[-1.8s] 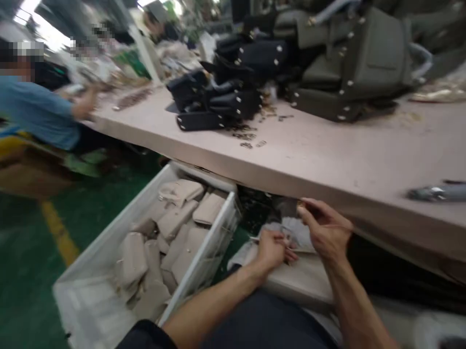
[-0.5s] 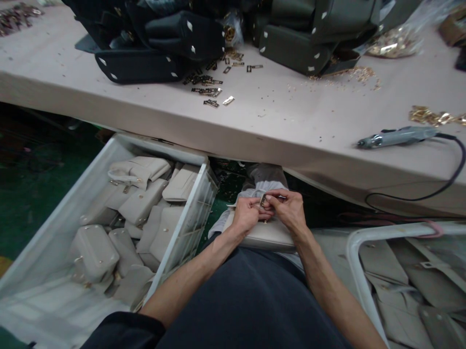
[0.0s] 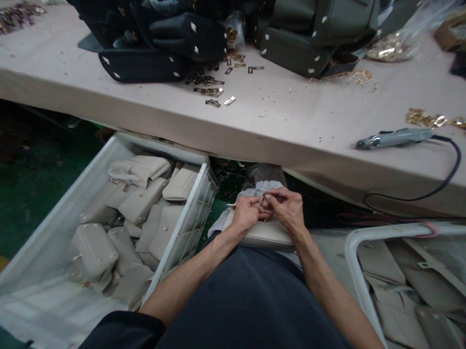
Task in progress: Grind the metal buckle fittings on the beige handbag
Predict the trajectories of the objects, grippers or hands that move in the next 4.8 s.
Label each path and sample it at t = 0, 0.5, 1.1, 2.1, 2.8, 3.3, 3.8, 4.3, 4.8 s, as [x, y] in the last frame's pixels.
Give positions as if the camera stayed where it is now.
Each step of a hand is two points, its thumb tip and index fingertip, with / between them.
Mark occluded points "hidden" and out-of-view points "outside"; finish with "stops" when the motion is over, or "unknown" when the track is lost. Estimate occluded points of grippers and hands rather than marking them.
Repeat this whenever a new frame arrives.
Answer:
beige handbag: [267, 235] [267, 234] [271, 232] [279, 230] stops
right hand: [267, 195]/[265, 194] [266, 195]/[265, 194] [270, 197]/[265, 195] [273, 202]/[267, 199] [276, 201]/[268, 197] [275, 201]/[268, 197] [271, 201]/[265, 197] [272, 204]/[267, 199] [270, 205]/[265, 200]

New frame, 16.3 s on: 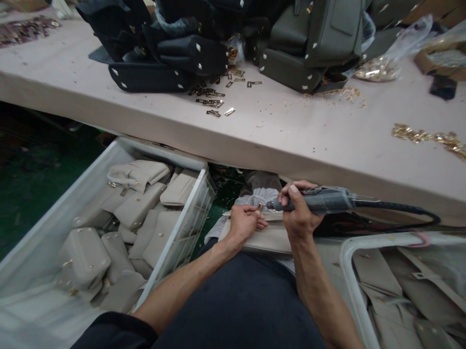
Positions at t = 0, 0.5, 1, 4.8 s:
grey corded rotary tool: [312, 202] [300, 198] [290, 194] [352, 99]

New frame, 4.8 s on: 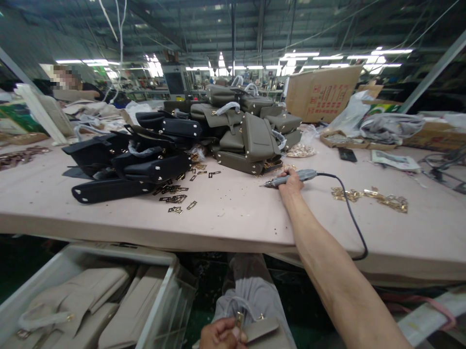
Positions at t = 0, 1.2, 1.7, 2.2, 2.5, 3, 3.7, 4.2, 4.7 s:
beige handbag: hidden hidden hidden [264, 344] [265, 346] [265, 347] outside outside outside
grey corded rotary tool: [291, 178] [295, 180] [297, 180] [297, 180] [298, 181] [298, 180] [299, 182] stops
right hand: [287, 169]/[292, 172] [299, 168]/[297, 175] [301, 164]/[298, 174] [300, 169]/[300, 176] [301, 169]/[301, 176] [302, 169]/[303, 177] stops

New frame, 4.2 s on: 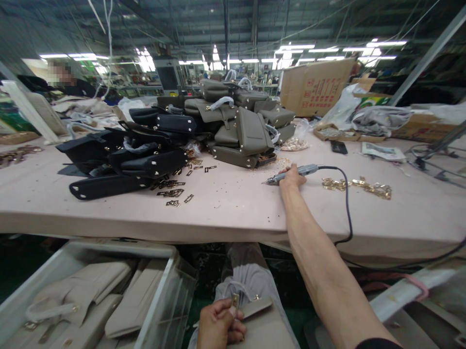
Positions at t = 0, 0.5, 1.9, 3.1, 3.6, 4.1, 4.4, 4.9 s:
beige handbag: [259, 326] [260, 328] outside outside outside outside outside outside
gold metal buckle fitting: [235, 301] [236, 301] [233, 305] [232, 328] [234, 326] [236, 324] [238, 322] [236, 313]
grey corded rotary tool: [293, 174] [294, 174] [267, 299] [228, 305] [234, 305] [240, 304] [256, 300] [257, 308]
left hand: [240, 301]/[237, 305] [240, 301]/[237, 306] [236, 320]/[240, 311] [239, 316]/[237, 312] unknown
right hand: [295, 163]/[296, 169] [295, 164]/[297, 170] [252, 279]/[257, 281] [201, 329]/[214, 315] unknown

